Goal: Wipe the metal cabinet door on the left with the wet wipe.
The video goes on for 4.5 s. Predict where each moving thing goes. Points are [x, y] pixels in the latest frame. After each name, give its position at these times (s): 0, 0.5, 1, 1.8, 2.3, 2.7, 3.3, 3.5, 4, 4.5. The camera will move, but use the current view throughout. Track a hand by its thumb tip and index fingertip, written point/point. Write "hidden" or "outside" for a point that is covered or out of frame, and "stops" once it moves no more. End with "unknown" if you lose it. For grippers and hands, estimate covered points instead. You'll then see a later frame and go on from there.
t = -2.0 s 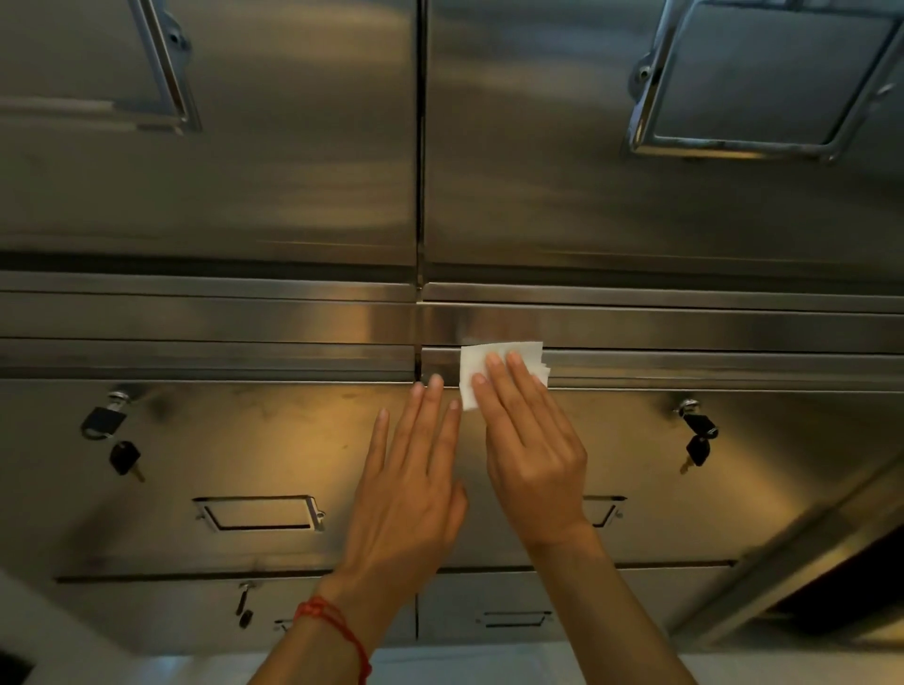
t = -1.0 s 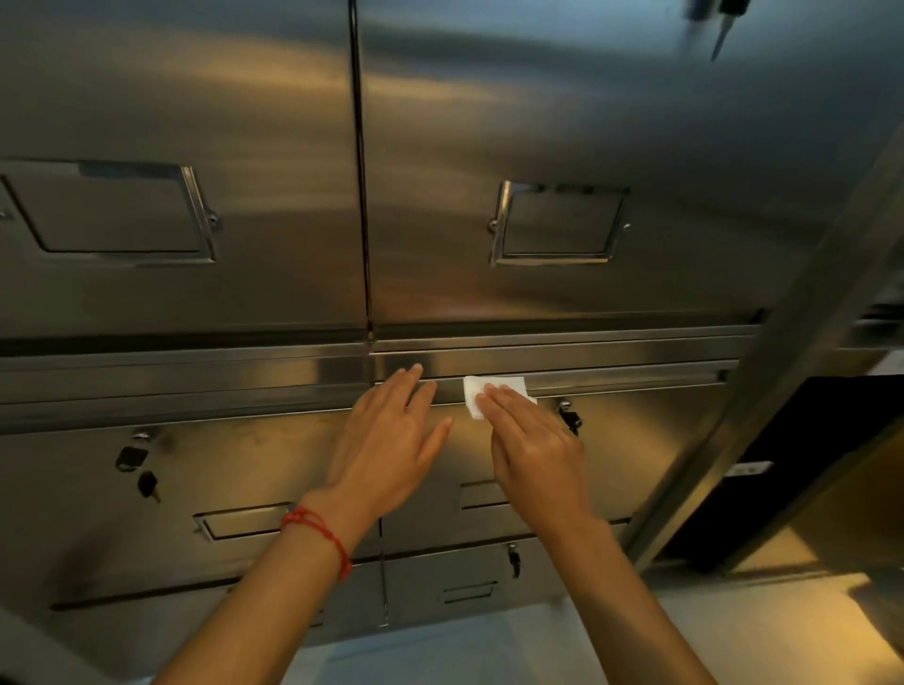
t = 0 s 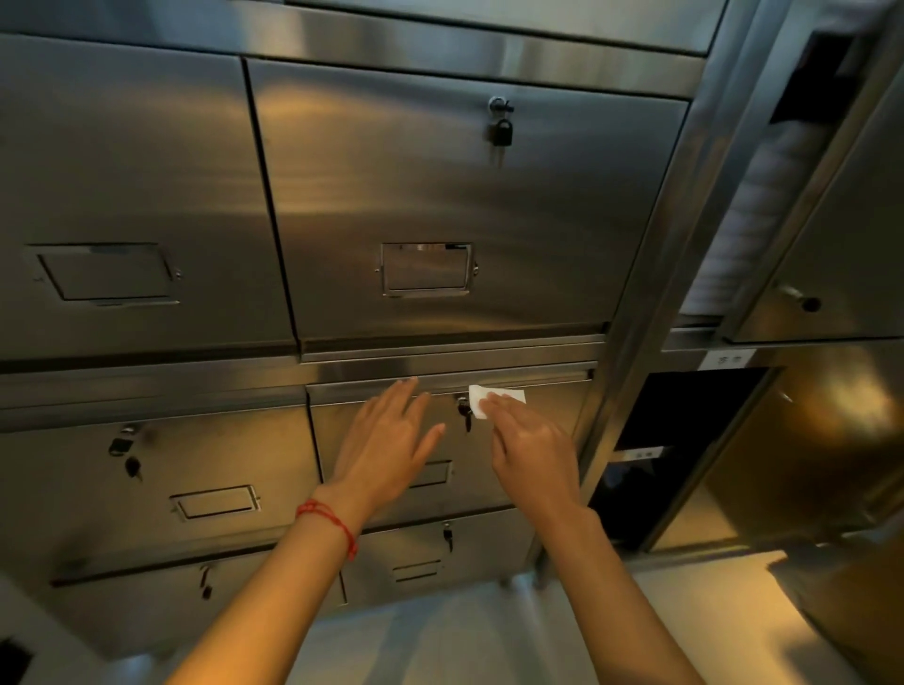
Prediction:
white folded wet wipe: [496, 401] [529, 437] [433, 464] [151, 473] [149, 443] [185, 415] [218, 412] [228, 412] [255, 410] [260, 402]
left hand: [441, 421]/[428, 381] [452, 466]/[432, 416] [346, 503]/[330, 441] [45, 515]/[56, 448] [65, 477]/[68, 423] [121, 444]/[120, 400] [165, 436]/[165, 397] [179, 440]/[177, 400] [209, 454]/[204, 420] [231, 464]/[219, 416]
right hand: [500, 448]/[488, 411] [529, 465]/[512, 427] [439, 494]/[415, 451] [149, 506]/[133, 457] [150, 468]/[133, 433] [190, 442]/[172, 414] [226, 453]/[205, 419] [233, 450]/[214, 417] [253, 433]/[245, 413] [255, 417]/[253, 402]

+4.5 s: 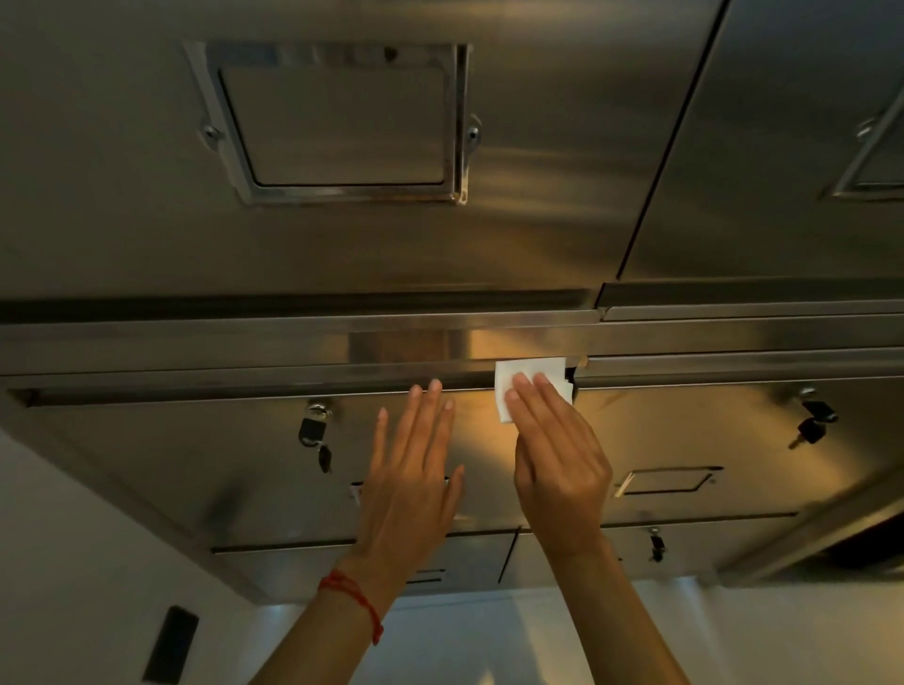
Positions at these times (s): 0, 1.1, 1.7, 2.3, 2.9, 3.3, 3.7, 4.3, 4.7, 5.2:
white folded wet wipe: [531, 387] [524, 382] [548, 381] [524, 383] [530, 381] [496, 382] [493, 382] [454, 383] [446, 383] [480, 380]
left hand: [457, 468]/[445, 397] [453, 453]/[441, 393] [454, 453]/[442, 394] [451, 453]/[442, 394] [436, 453]/[425, 396] [424, 455]/[412, 399] [415, 454]/[401, 398] [409, 453]/[394, 397] stops
right hand: [523, 412]/[518, 386] [514, 400]/[507, 376] [538, 402]/[531, 376] [516, 404]/[509, 379] [524, 402]/[516, 376] [487, 404]/[478, 377] [482, 403]/[473, 376] [436, 403]/[433, 378] [428, 400]/[425, 376] [474, 397]/[463, 372]

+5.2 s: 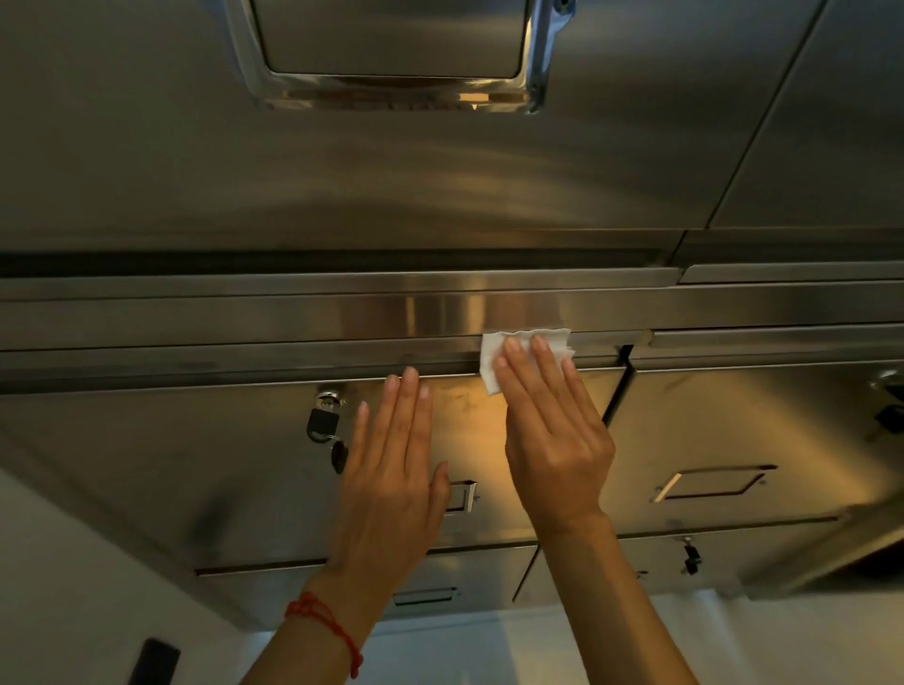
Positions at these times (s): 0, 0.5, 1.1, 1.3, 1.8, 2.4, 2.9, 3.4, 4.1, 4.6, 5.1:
white folded wet wipe: [525, 359] [587, 355] [515, 361] [490, 362] [439, 362] [397, 364] [368, 366] [334, 365] [343, 368] [314, 370] [319, 370]
left hand: [439, 452]/[418, 384] [443, 451]/[416, 384] [435, 459]/[414, 388] [418, 457]/[397, 387] [367, 460]/[338, 388] [321, 464]/[289, 390] [281, 467]/[251, 394] [270, 469]/[243, 396] [246, 475]/[220, 401] [236, 472]/[206, 398] [237, 472]/[205, 400]
right hand: [518, 379]/[506, 349] [572, 381]/[570, 349] [500, 387]/[494, 354] [472, 387]/[467, 357] [419, 391]/[416, 357] [378, 396]/[370, 361] [343, 394]/[342, 364] [316, 395]/[304, 359] [327, 399]/[317, 363] [301, 398]/[285, 364] [309, 402]/[291, 366]

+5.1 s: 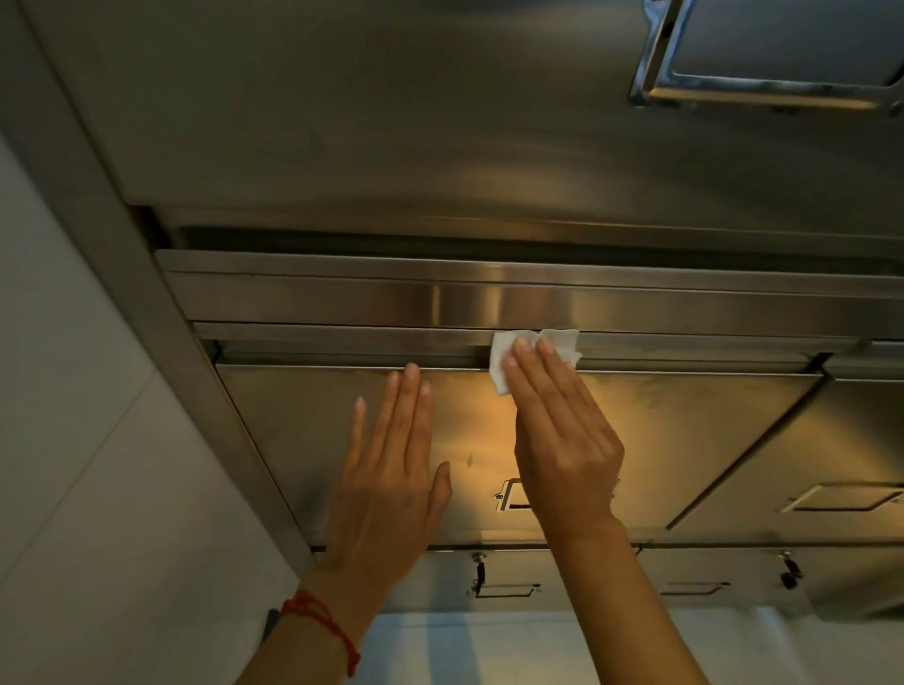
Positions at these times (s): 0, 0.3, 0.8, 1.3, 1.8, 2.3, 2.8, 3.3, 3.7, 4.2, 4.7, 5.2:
white folded wet wipe: [534, 360] [579, 359] [519, 357] [562, 358] [493, 357] [415, 356] [372, 353] [383, 354] [387, 356] [390, 358] [454, 361] [501, 360]
left hand: [444, 454]/[417, 382] [446, 453]/[415, 383] [446, 452]/[417, 381] [444, 454]/[414, 382] [427, 450]/[400, 381] [412, 441]/[367, 378] [373, 430]/[324, 374] [356, 440]/[310, 379] [362, 436]/[312, 377] [358, 445]/[314, 378] [368, 449]/[320, 378] [403, 447]/[357, 379]
right hand: [513, 390]/[515, 355] [560, 386]/[563, 353] [498, 384]/[497, 350] [537, 388]/[545, 351] [471, 387]/[472, 350] [387, 387]/[388, 351] [349, 378]/[342, 348] [368, 379]/[356, 350] [367, 381]/[358, 352] [381, 381]/[368, 350] [446, 384]/[429, 351] [487, 385]/[483, 354]

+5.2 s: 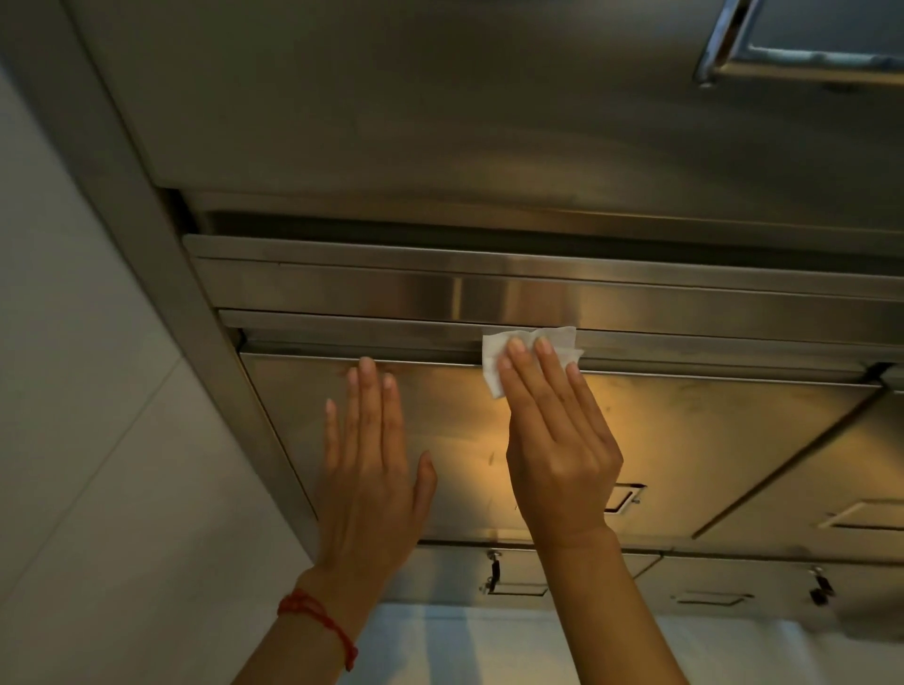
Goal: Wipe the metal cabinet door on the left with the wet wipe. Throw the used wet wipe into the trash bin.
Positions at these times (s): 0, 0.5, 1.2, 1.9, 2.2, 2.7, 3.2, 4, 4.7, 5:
white folded wet wipe: [531, 359] [577, 360] [633, 364] [688, 364] [714, 387] outside outside hidden hidden hidden
left hand: [426, 444]/[380, 372] [461, 442]/[419, 370] [501, 447]/[465, 375] [536, 445]/[510, 380] [593, 451]/[559, 394] [797, 415]/[756, 310] outside unknown
right hand: [515, 384]/[512, 351] [555, 389]/[559, 354] [614, 390]/[616, 356] [667, 405]/[679, 368] [706, 430]/[702, 388] outside outside unknown

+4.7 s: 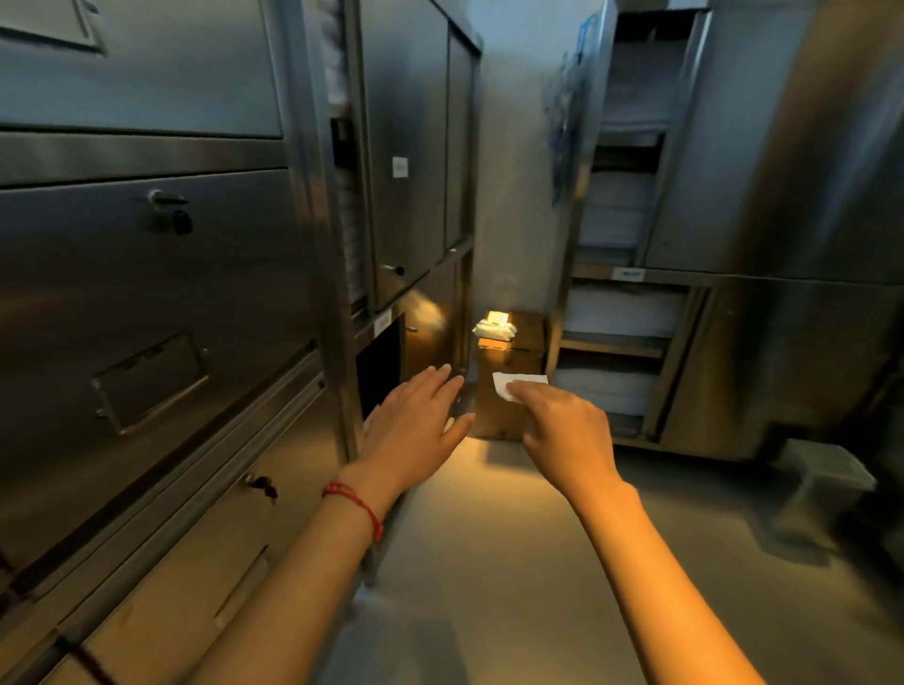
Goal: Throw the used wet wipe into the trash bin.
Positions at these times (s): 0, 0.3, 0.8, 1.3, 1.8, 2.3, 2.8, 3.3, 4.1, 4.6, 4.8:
white folded wet wipe: [518, 387] [636, 374] [815, 357] outside [902, 297] [893, 273] outside outside outside outside outside
left hand: [474, 408]/[465, 361] [601, 393]/[588, 348] [768, 369]/[752, 328] [873, 354]/[864, 317] [859, 301]/[861, 276] [852, 281]/[857, 262] [888, 273]/[890, 256] [896, 281]/[898, 266] [881, 297]/[889, 286] [900, 308]/outside [901, 316]/outside
right hand: [527, 422]/[510, 393] [646, 405]/[626, 376] [822, 402]/[807, 370] outside [903, 315]/[893, 296] [887, 292]/[889, 275] outside outside [885, 311]/[895, 291] [903, 325]/outside [901, 335]/outside

